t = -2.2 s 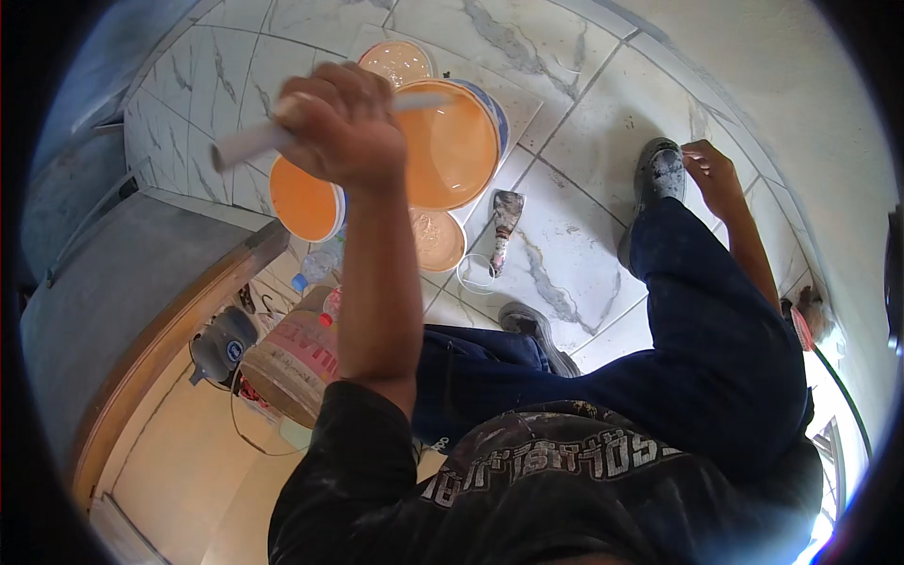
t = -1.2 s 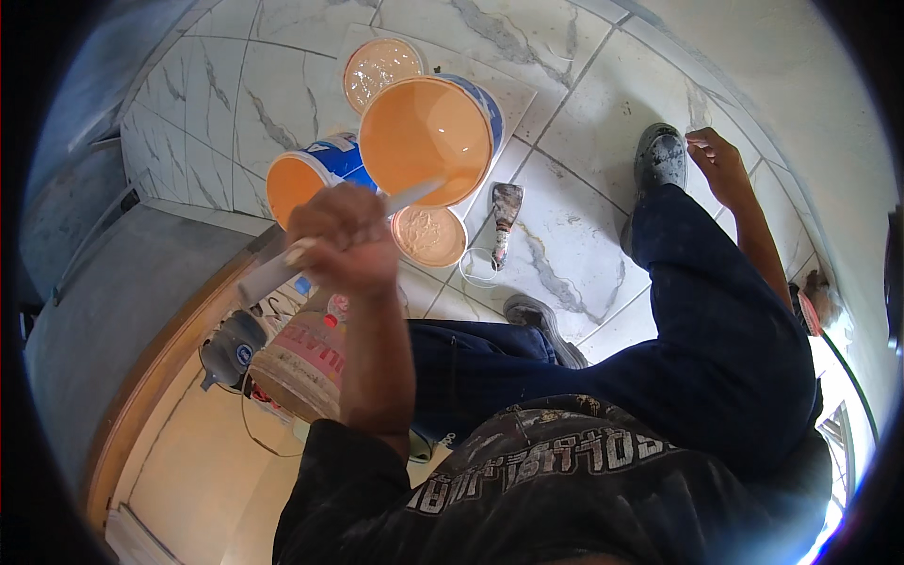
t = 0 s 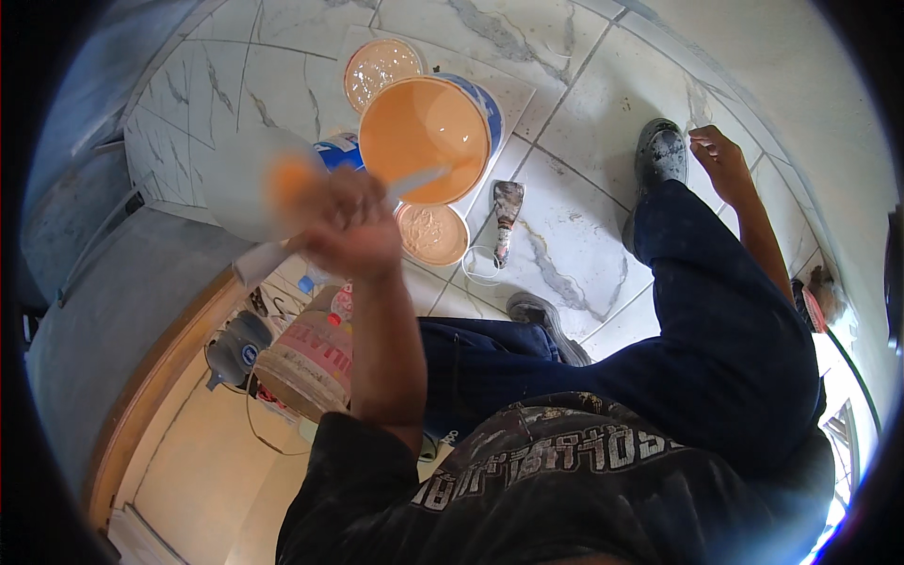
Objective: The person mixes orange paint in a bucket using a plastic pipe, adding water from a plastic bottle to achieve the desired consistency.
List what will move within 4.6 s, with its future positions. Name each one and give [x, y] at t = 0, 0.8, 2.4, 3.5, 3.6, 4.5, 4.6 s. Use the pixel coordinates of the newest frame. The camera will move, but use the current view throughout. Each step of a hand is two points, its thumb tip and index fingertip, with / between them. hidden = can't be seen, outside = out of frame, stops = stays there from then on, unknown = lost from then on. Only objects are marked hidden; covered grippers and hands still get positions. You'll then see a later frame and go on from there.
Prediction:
gray plastic pipe: [393, 189] [333, 111] [319, 140] [348, 193] [366, 203] [330, 145] [308, 140]
left hand: [289, 231]/[333, 228] [222, 114]/[275, 122] [225, 144]/[271, 153] [264, 213]/[305, 209] [281, 226]/[320, 220] [229, 148]/[288, 140] [232, 134]/[284, 110]

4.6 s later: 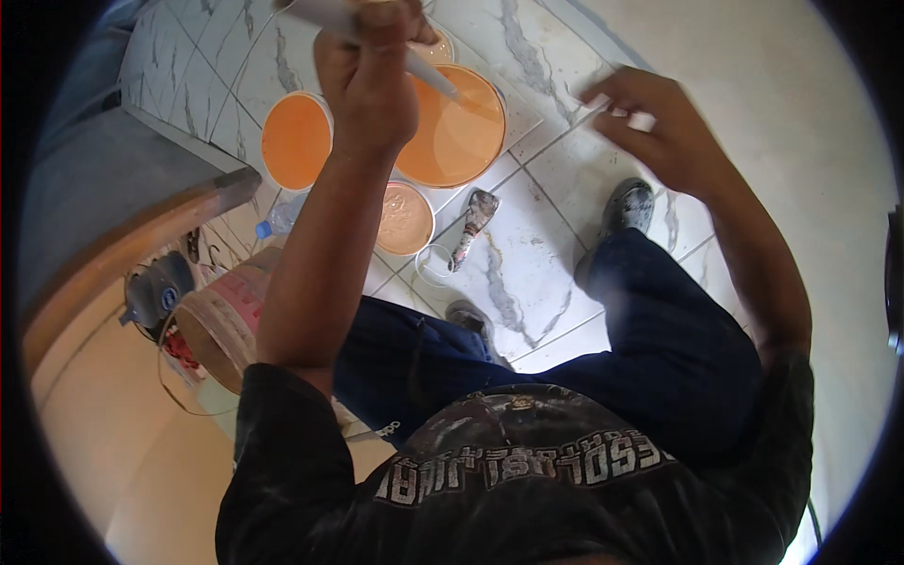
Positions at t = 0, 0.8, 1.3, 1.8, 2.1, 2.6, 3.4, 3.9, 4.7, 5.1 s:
gray plastic pipe: [411, 62] [370, 181] [376, 197] [330, 207] [321, 233] [362, 93] [376, 198] [376, 201] [338, 162] [387, 126]
clear blue-tinted water bottle: [284, 218] [284, 218] [284, 218] [284, 218] [284, 218] [284, 218] [284, 218] [284, 218] [294, 245] [293, 280]
blue bottle cap: [263, 229] [263, 229] [263, 229] [263, 229] hidden hidden hidden hidden [276, 237] [280, 265]
left hand: [361, 14]/[393, 29] [344, 266]/[364, 255] [404, 256]/[405, 261] [406, 256]/[413, 264] [401, 255]/[406, 267] [404, 255]/[409, 265] [355, 230]/[334, 235] [314, 200]/[299, 226] [307, 209]/[292, 215] [318, 235]/[300, 236]
right hand: [593, 114]/[587, 96] [438, 118]/[439, 107] [449, 125]/[449, 113] [401, 136]/[403, 123] [419, 80]/[423, 70] outside [457, 103]/[457, 96] [465, 116]/[467, 111] [405, 86]/[410, 79] [439, 52]/[452, 46]

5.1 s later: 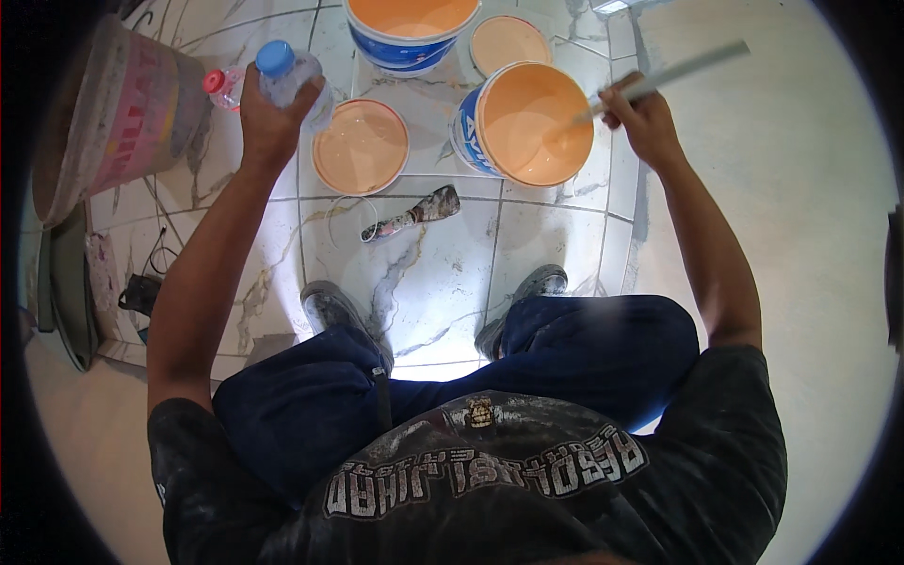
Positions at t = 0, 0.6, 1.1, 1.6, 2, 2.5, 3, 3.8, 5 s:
gray plastic pipe: [605, 105] [597, 80] [597, 80] [587, 88] [583, 84] [580, 83] [582, 70] [582, 70] [598, 93]
clear blue-tinted water bottle: [297, 85] [407, 150] [464, 155] [438, 181] [426, 184] [426, 182] [434, 168] [432, 153] [244, 163]
blue bottle cap: [275, 58] [450, 124] [543, 148] [638, 107] [646, 96] [638, 101] [599, 116] [520, 147] [209, 129]
left hand: [318, 81]/[289, 63] [423, 174]/[411, 118] [470, 180]/[462, 123] [466, 189]/[453, 143] [460, 183]/[436, 136] [462, 179]/[434, 127] [469, 174]/[445, 127] [466, 167]/[464, 110] [244, 153]/[234, 124]
right hand: [601, 92]/[603, 96] [628, 70]/[633, 76] [513, 161]/[520, 125] [605, 101]/[597, 92] [612, 90]/[612, 78] [607, 102]/[597, 81] [575, 125]/[571, 98] [507, 133]/[539, 131] [609, 72]/[615, 77]

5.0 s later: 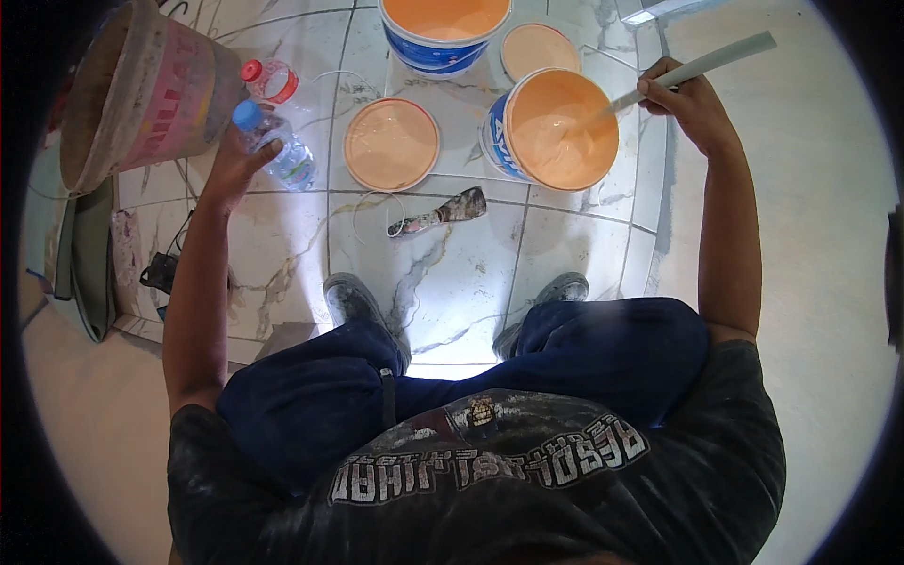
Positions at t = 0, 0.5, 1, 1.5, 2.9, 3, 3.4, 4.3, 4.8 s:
gray plastic pipe: [624, 102] [606, 154] [587, 150] [578, 134] [600, 89] [573, 114] [591, 94] [606, 89] [592, 84]
clear blue-tinted water bottle: [280, 150] [266, 132] [260, 135] stops
blue bottle cap: [247, 114] [233, 126] [224, 132] [223, 133] [218, 137] stops
left hand: [280, 142]/[271, 114] [272, 128]/[246, 113] [268, 129]/[244, 116] [275, 145]/[251, 123] stops
right hand: [634, 81]/[641, 86] [613, 149]/[619, 144] [592, 153]/[600, 146] [587, 138]/[593, 129] [598, 98]/[604, 94] [578, 122]/[585, 116] [588, 102]/[596, 100] [600, 98]/[608, 97] [592, 94]/[597, 91]

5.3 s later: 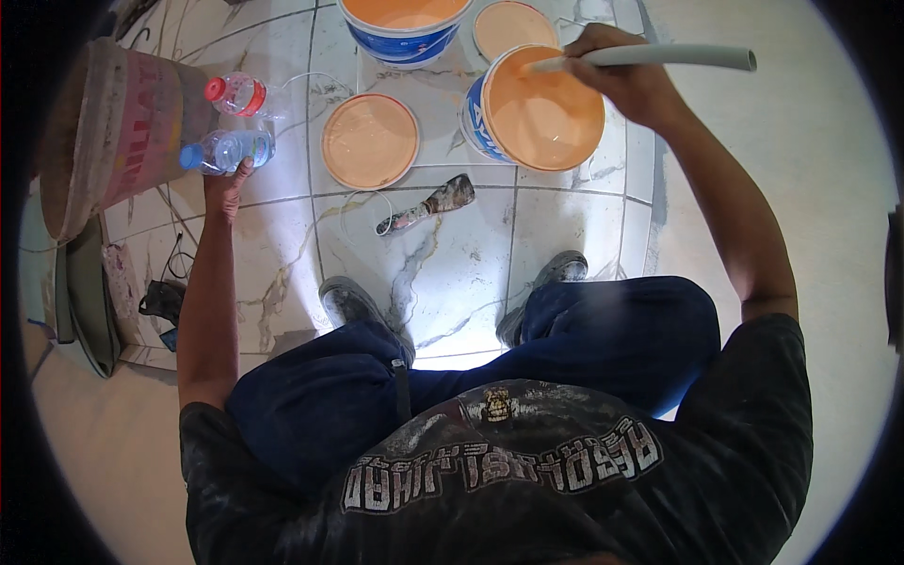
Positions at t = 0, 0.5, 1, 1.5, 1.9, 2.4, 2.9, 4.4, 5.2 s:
gray plastic pipe: [572, 61] [561, 70] [553, 77] [552, 90] [566, 59] [556, 70] [552, 87] [592, 123] [550, 95]
right hand: [571, 71]/[582, 68] [558, 84]/[569, 81] [553, 89]/[566, 83] [558, 101]/[571, 95] [566, 72]/[574, 67] [561, 82]/[568, 77] [556, 98]/[569, 93] [591, 118]/[604, 113] [557, 103]/[565, 97]

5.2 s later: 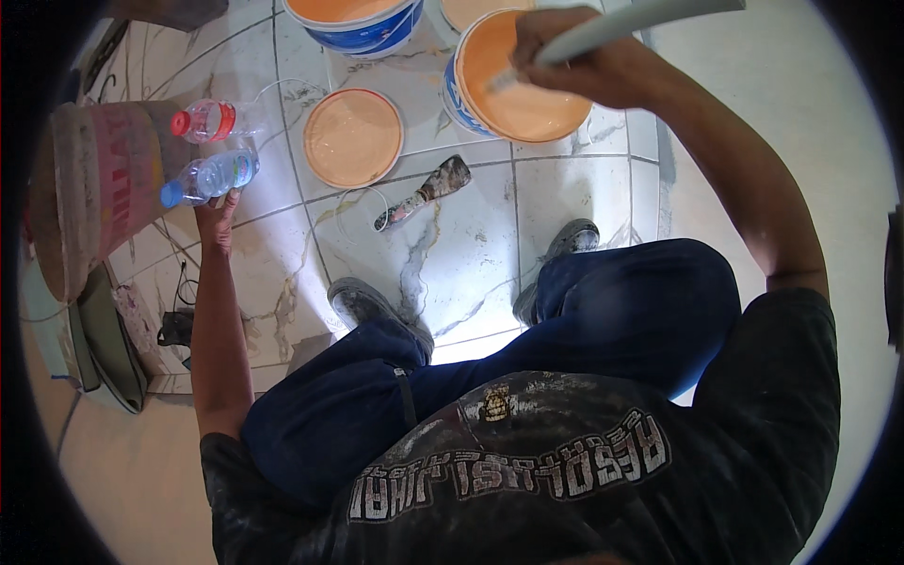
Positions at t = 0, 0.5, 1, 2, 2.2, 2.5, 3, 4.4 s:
gray plastic pipe: [530, 65] [537, 83] [569, 87] [590, 30] [530, 73] [547, 17] [531, 60] [575, 83]
right hand: [539, 73]/[547, 65] [553, 84]/[559, 75] [569, 83]/[580, 74] [581, 40]/[592, 38] [546, 75]/[552, 69] [549, 36]/[556, 30] [542, 67]/[553, 62] [572, 79]/[586, 71]

